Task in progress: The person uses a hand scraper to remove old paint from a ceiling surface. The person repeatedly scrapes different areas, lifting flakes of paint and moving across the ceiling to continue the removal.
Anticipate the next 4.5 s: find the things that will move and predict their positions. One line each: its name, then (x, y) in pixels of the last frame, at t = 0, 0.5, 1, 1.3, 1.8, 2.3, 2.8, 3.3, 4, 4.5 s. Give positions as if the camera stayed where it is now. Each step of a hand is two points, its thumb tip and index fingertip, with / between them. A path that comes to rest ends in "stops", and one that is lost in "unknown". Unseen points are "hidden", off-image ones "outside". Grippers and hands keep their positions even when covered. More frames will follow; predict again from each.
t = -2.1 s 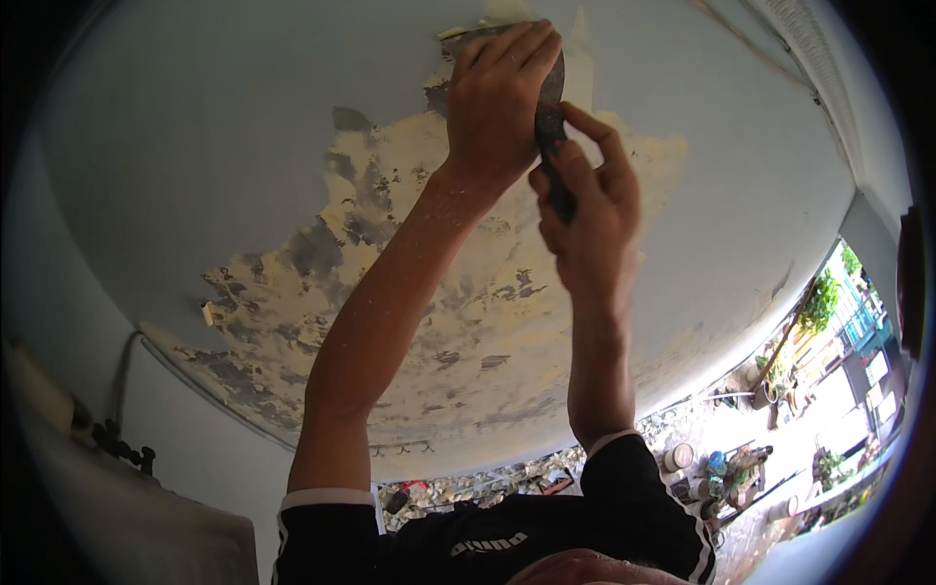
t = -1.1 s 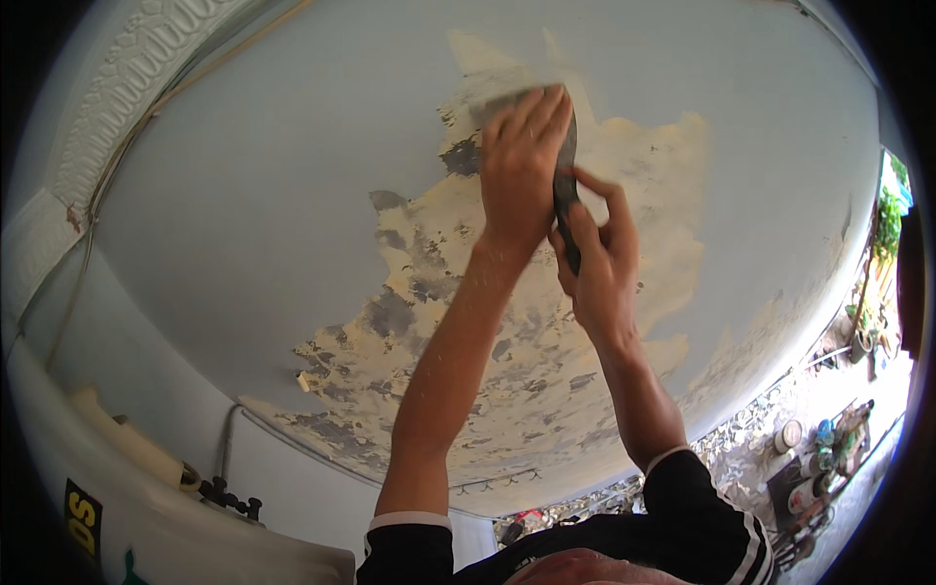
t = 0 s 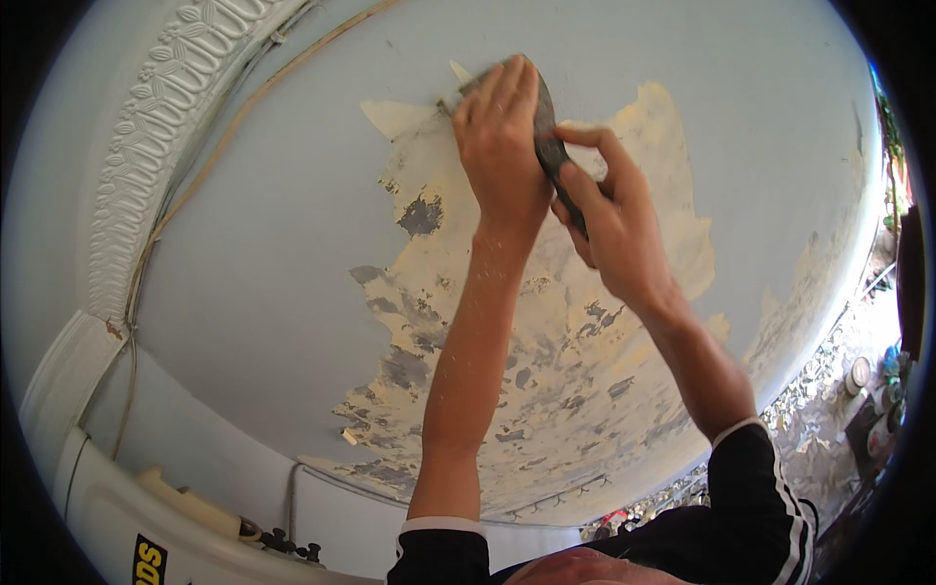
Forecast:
metal paint scraper with black and red handle: (543, 129) (537, 141) (477, 104) (454, 109) (454, 131) (523, 173) (615, 215) (607, 195) (622, 197) (605, 186)
left hand: (539, 116)/(532, 74) (532, 124)/(519, 80) (480, 93)/(466, 51) (459, 92)/(439, 54) (459, 111)/(442, 82) (528, 156)/(513, 110) (613, 198)/(619, 160) (605, 175)/(612, 137) (634, 187)/(624, 152) (617, 171)/(610, 135)
right hand: (571, 169)/(555, 147) (561, 172)/(545, 149) (505, 142)/(494, 125) (477, 145)/(471, 129) (472, 158)/(465, 139) (542, 216)/(534, 188) (621, 253)/(614, 229) (617, 232)/(609, 209) (634, 230)/(625, 211) (619, 225)/(613, 206)

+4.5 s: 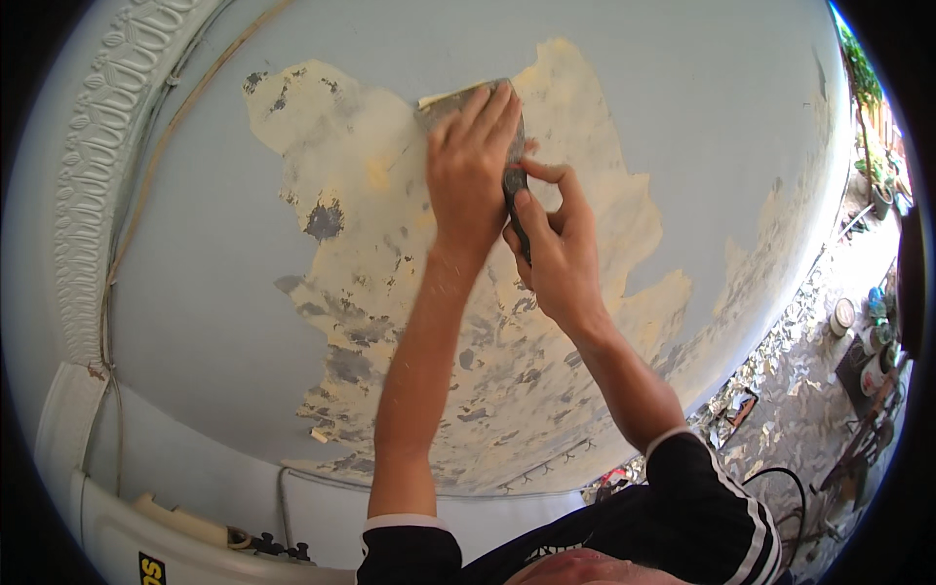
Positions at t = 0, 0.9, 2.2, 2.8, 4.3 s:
metal paint scraper with black and red handle: (513, 158) (512, 158) (391, 78) (401, 80) (382, 234)
left hand: (528, 139)/(515, 103) (524, 137)/(507, 100) (399, 63)/(380, 46) (395, 65)/(385, 57) (390, 207)/(337, 191)
right hand: (530, 199)/(525, 178) (521, 192)/(514, 171) (396, 102)/(392, 82) (405, 101)/(405, 80) (412, 272)/(400, 245)

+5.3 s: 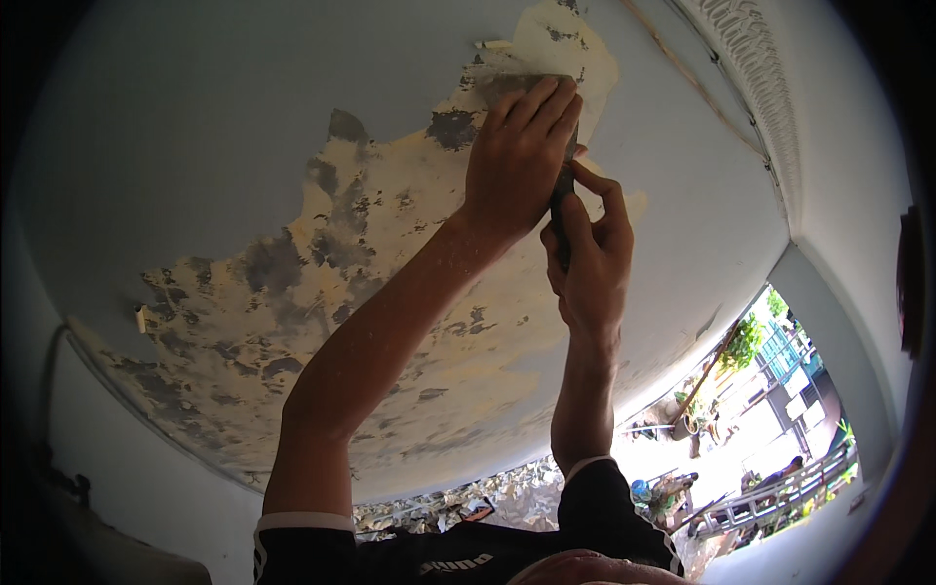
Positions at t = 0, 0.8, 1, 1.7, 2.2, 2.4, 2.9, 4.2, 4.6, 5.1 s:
metal paint scraper with black and red handle: (565, 158) (574, 54) (574, 70) (550, 75) (570, 92) (581, 100) (553, 82) (555, 116) (564, 63) (536, 139)
left hand: (579, 141)/(580, 96) (588, 39)/outside (579, 48)/(594, 13) (544, 83)/(544, 5) (576, 118)/(556, 45) (573, 118)/(552, 44) (548, 102)/(530, 19) (574, 129)/(571, 75) (562, 68)/(572, 39) (545, 108)/(560, 80)
right hand: (573, 187)/(565, 163) (583, 76)/(574, 60) (579, 92)/(572, 75) (568, 109)/(559, 88) (607, 125)/(594, 101) (609, 131)/(597, 108) (580, 110)/(570, 89) (494, 198)/(489, 193) (508, 145)/(495, 130) (496, 210)/(472, 203)

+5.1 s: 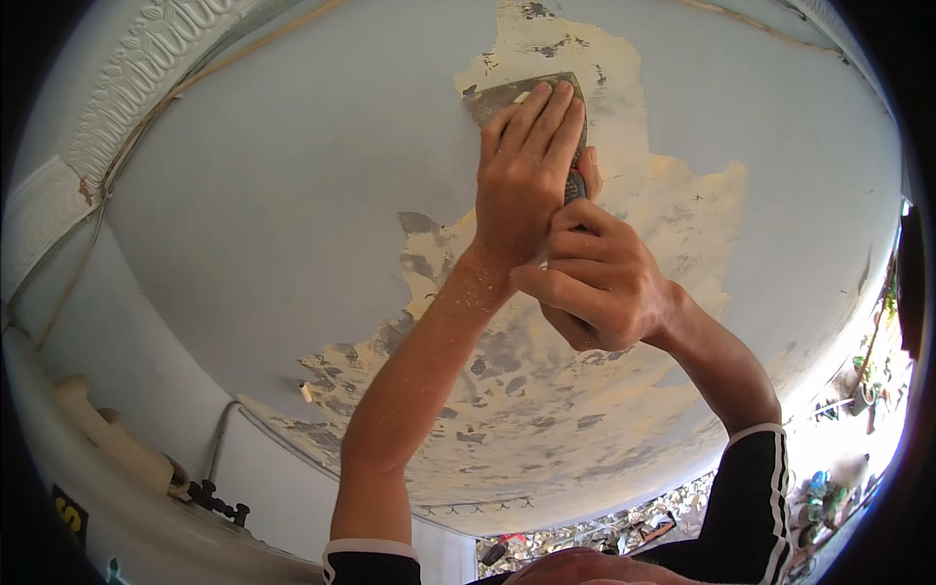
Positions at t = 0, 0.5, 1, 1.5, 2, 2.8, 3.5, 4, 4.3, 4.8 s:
metal paint scraper with black and red handle: (573, 173) (564, 97) (580, 122) (583, 127) (585, 131) (635, 69) (587, 171) (592, 134) (594, 126) (604, 167)
left hand: (576, 131)/(575, 95) (575, 78)/(570, 48) (584, 99)/(576, 71) (595, 107)/(589, 87) (601, 98)/(596, 70) (647, 64)/(640, 48) (592, 128)/(599, 98) (609, 112)/(589, 72) (636, 124)/(578, 46) (618, 130)/(604, 104)
right hand: (561, 258)/(525, 265) (553, 199)/(523, 202) (558, 217)/(528, 220) (566, 214)/(524, 213) (554, 196)/(527, 197) (610, 124)/(598, 116) (556, 254)/(538, 259) (571, 220)/(559, 216) (629, 219)/(639, 148) (658, 228)/(623, 189)

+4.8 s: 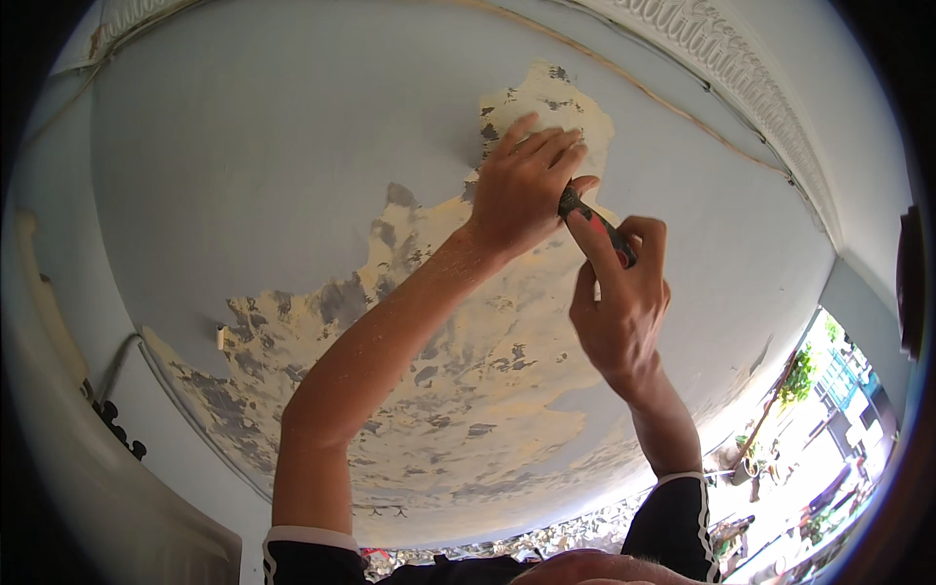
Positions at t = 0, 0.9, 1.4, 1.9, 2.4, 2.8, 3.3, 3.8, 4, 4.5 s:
metal paint scraper with black and red handle: (567, 199) (572, 159) (575, 162) (586, 143) (574, 164) (509, 293) (490, 319) (407, 333) (410, 339) (404, 321)
left hand: (582, 178)/(581, 157) (585, 142)/(583, 117) (586, 139)/(584, 120) (591, 138)/(590, 115) (584, 148)/(577, 137) (523, 260)/(519, 237) (515, 299)/(516, 276) (435, 319)/(414, 286) (438, 315)/(420, 282) (427, 296)/(418, 267)
right hand: (596, 250)/(583, 213) (563, 229)/(553, 225) (579, 224)/(566, 221) (585, 221)/(576, 218) (580, 240)/(568, 232) (511, 363)/(507, 360) (487, 389)/(496, 352) (418, 378)/(427, 341) (417, 375)/(429, 343) (415, 366)/(419, 346)

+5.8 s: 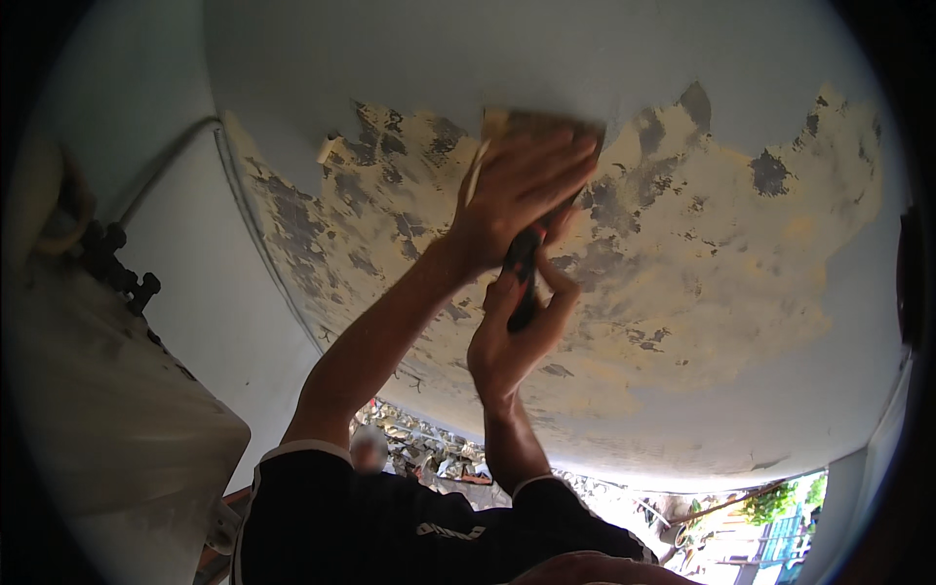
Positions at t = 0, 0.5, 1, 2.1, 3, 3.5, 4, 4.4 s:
metal paint scraper with black and red handle: (532, 225) (516, 238) (506, 252) (530, 183) (478, 238) (480, 225) (508, 203) (505, 222)
left hand: (568, 206)/(589, 175) (552, 221)/(568, 195) (546, 222)/(561, 194) (570, 170)/(587, 137) (515, 210)/(527, 183) (517, 195)/(528, 168) (547, 192)/(567, 166) (549, 205)/(570, 179)
right hand: (510, 278)/(530, 258) (490, 295)/(512, 275) (488, 292)/(507, 276) (510, 249)/(528, 232) (460, 280)/(476, 263) (461, 269)/(480, 252) (475, 262)/(496, 247) (475, 275)/(497, 254)

